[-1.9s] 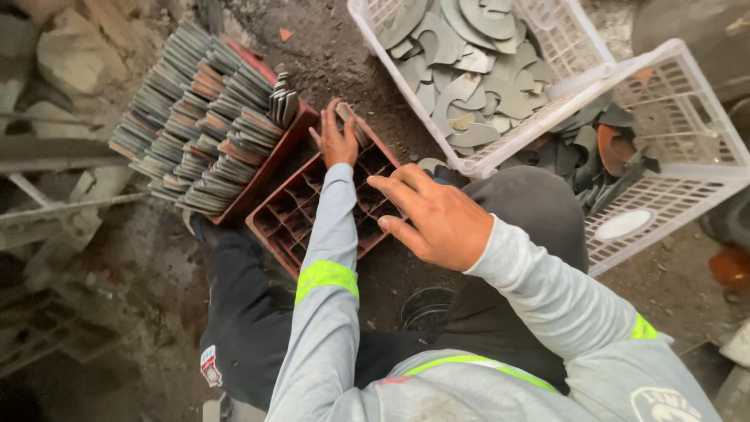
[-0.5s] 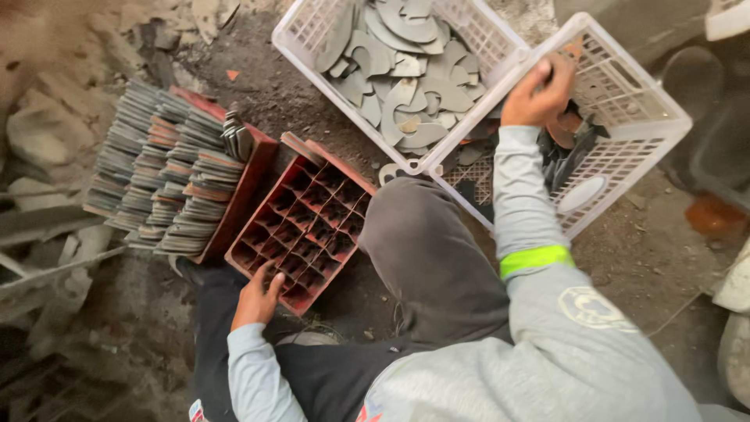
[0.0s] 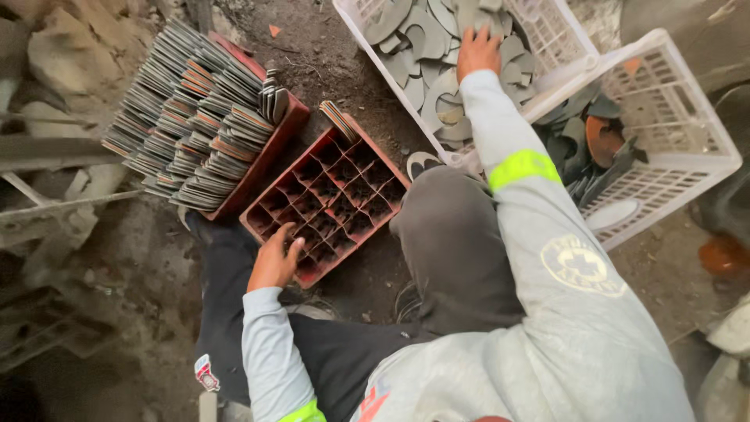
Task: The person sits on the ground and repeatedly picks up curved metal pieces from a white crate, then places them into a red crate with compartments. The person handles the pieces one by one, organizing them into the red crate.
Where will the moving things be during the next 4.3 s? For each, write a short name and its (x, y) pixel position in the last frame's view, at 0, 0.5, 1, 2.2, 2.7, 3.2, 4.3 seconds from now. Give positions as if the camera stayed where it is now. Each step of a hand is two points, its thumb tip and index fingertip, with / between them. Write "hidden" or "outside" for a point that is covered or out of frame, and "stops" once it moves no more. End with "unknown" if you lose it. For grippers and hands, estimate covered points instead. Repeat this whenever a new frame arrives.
stack of gray curved metal pieces: hidden (524, 30) (449, 40) (315, 179) (306, 210) (302, 219) (301, 233)
left hand: (302, 239)/(291, 221) (331, 223)/(324, 199) (327, 229)/(316, 210) (328, 206)/(345, 173) (271, 214)/(283, 171) (281, 225)/(286, 187) (266, 215)/(267, 197)
right hand: (469, 34)/(470, 19) (511, 33)/(519, 39) (415, 79)/(450, 39) (353, 227)/(318, 202) (354, 255)/(312, 232) (349, 265)/(309, 244) (474, 182)/(474, 166)

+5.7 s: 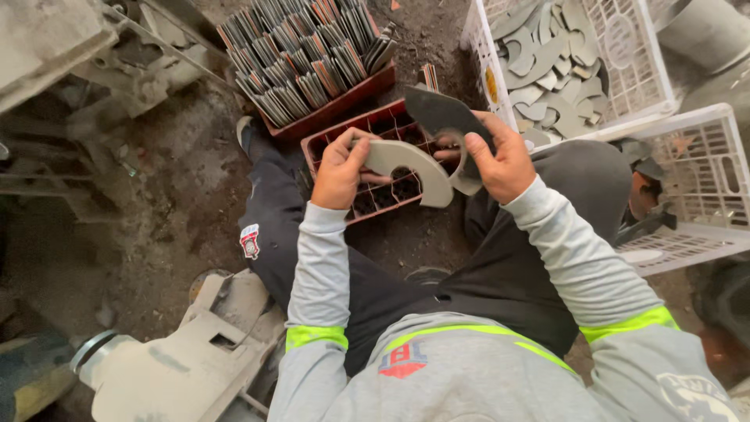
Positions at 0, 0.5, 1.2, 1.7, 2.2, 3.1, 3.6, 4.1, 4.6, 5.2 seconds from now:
stack of gray curved metal pieces: (412, 162) (422, 138) (451, 122) (513, 58) (463, 34) (469, 47) (486, 50) stops
dark curved metal piece: (449, 120) (413, 145) (402, 154) (416, 139) (409, 89) hidden hidden hidden hidden hidden
left hand: (368, 136)/(379, 139) (396, 144)/(395, 126) (378, 136)/(389, 116) (397, 128)/(391, 96) (416, 81)/(406, 51) (429, 90)/(413, 72) (445, 89)/(405, 60) (393, 143)/(389, 114) (364, 149)/(361, 131) (483, 122)/(488, 108)
right hand: (464, 138)/(456, 121) (430, 165)/(417, 137) (426, 200)/(405, 151) (450, 183)/(457, 127) (509, 165)/(517, 111) (478, 190)/(479, 135) (464, 194)/(466, 142) (611, 127)/(609, 111) (550, 105)/(563, 91) (544, 112)/(560, 101)

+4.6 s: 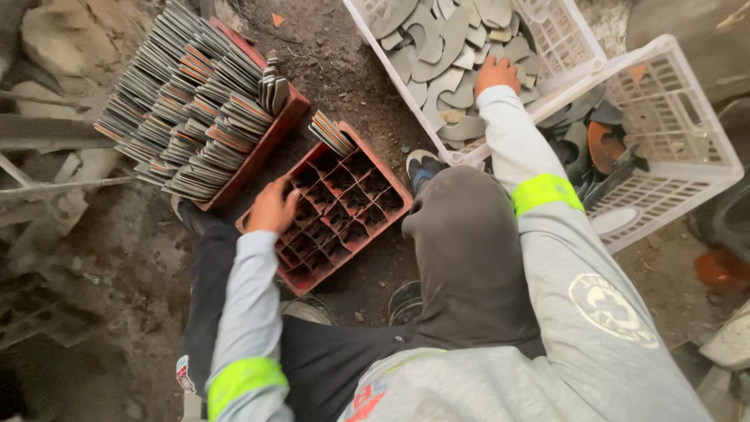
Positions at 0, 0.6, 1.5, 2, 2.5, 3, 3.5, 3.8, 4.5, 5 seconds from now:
stack of gray curved metal pieces: hidden hidden (400, 36) (356, 57) (293, 202) (296, 235) (304, 232) (312, 232) (315, 228) (319, 219)
left hand: (299, 188)/(289, 169) (400, 136)/(400, 118) (388, 13)/(393, 2) (307, 15)/outside (238, 178)/(255, 141) (247, 218)/(249, 188) (266, 212)/(275, 193) (279, 211)/(284, 191) (281, 203)/(286, 194) (271, 205)/(274, 191)
right hand: (482, 66)/(492, 45) (477, 77)/(491, 56) (515, 26)/(506, 11) (392, 118)/(358, 89) (333, 251)/(297, 220) (407, 229)/(410, 198) (515, 113)/(543, 117) (522, 140)/(526, 135) (513, 170)/(514, 160) (554, 126)/(564, 125)

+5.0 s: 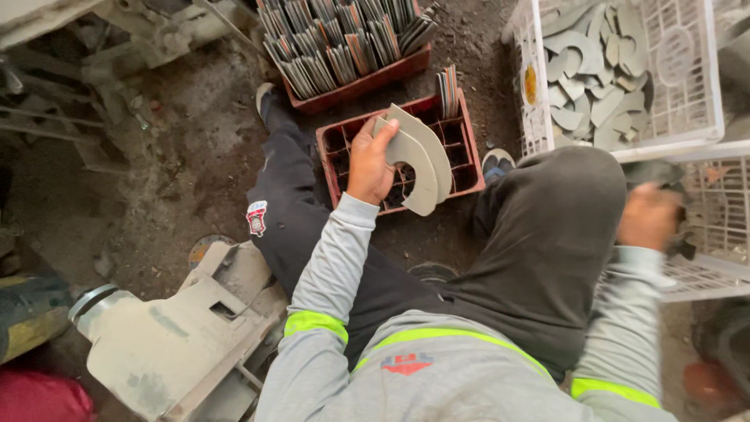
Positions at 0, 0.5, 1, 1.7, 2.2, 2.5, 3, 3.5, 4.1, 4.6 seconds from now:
stack of gray curved metal pieces: (422, 158) (443, 168) (428, 167) (432, 161) (433, 160) (463, 158) (430, 148) (440, 149) (425, 149) (420, 153)
dark curved metal piece: (654, 178) (459, 132) (436, 153) (436, 159) (435, 159) (470, 149) (438, 143) (439, 151) (424, 154) (418, 155)
left hand: (392, 123)/(396, 115) (410, 130)/(418, 125) (401, 136)/(412, 126) (410, 137)/(427, 126) (388, 135)/(411, 122) (444, 189)/(441, 144) (410, 136)/(427, 123) (421, 140)/(442, 135) (408, 136)/(425, 122) (398, 130)/(411, 112)
right hand: (654, 180)/(659, 185) (484, 143)/(487, 138) (455, 176)/(445, 155) (450, 184)/(434, 154) (430, 193)/(435, 149) (462, 178)/(462, 138) (444, 175)/(453, 139) (441, 174)/(449, 133) (434, 189)/(427, 151) (433, 200)/(427, 154)

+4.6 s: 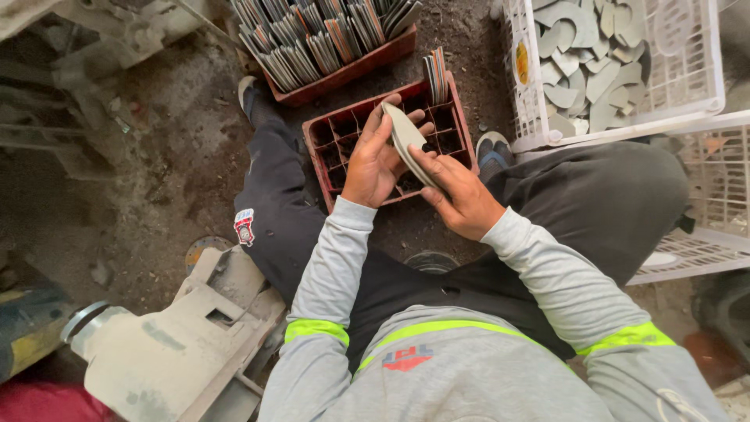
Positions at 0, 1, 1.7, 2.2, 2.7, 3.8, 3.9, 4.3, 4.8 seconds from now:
stack of gray curved metal pieces: (409, 143) (396, 124) (389, 153) (405, 94) (423, 64) (437, 77) (439, 72) stops
dark curved metal piece: (407, 145) (395, 126) (400, 110) (404, 100) (421, 73) (434, 84) (436, 79) hidden hidden
bundle of gray and orange metal pieces: (436, 76) (436, 76) (435, 68) (439, 72) (443, 69) (447, 74) (448, 69) stops
left hand: (384, 120)/(397, 99) (377, 108)/(370, 82) (398, 159)/(390, 136) (406, 80)/(390, 56) (425, 51)/(416, 25) (449, 64)/(446, 41) (449, 68)/(449, 39) (449, 74)/(426, 28) (362, 140)/(357, 112)
right hand: (425, 192)/(415, 145) (461, 54)/(489, 8) (423, 89)/(446, 65) (427, 89)/(448, 69) (430, 86)/(449, 67) (442, 80)/(449, 67) (441, 82)/(446, 69) (453, 45)/(477, 28) outside

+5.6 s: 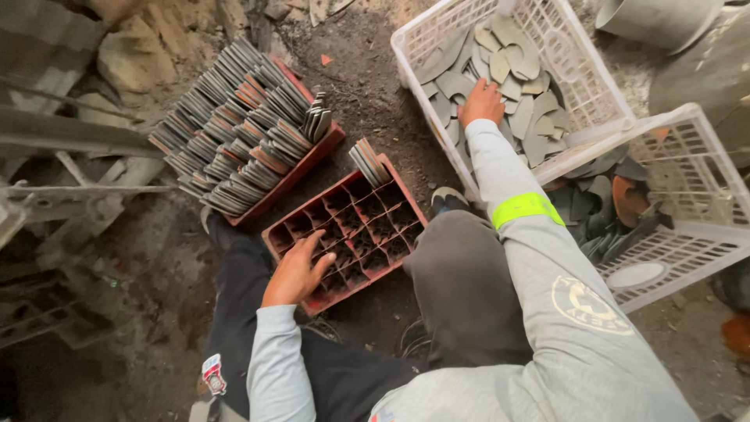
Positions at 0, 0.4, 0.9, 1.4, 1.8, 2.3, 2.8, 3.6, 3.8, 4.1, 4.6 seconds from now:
stack of gray curved metal pieces: hidden (489, 103) (400, 168) (379, 202) (346, 239) (327, 238) (331, 248) (353, 259) (372, 248) (383, 247) (377, 257)
dark and orange curved metal piece: hidden hidden hidden hidden hidden hidden hidden (631, 199) (688, 154) (398, 219) (378, 252)
left hand: (333, 255)/(319, 227) (333, 251)/(320, 224) (353, 202)/(360, 179) (338, 202)/(345, 195) (311, 214)/(327, 187) (290, 223)/(311, 196) (303, 230)/(307, 205) (337, 231)/(332, 223) (341, 222)/(338, 215) (341, 219)/(344, 213) (343, 227)/(347, 209)
right hand: (455, 103)/(484, 75) (496, 110)/(515, 94) (437, 180)/(445, 158) (409, 202)/(399, 188) (369, 281)/(340, 254) (370, 279)/(329, 263) (441, 248)/(424, 232) (624, 199)/(636, 196) (680, 173)/(684, 167) (449, 246)/(445, 230) (393, 267)/(370, 240)

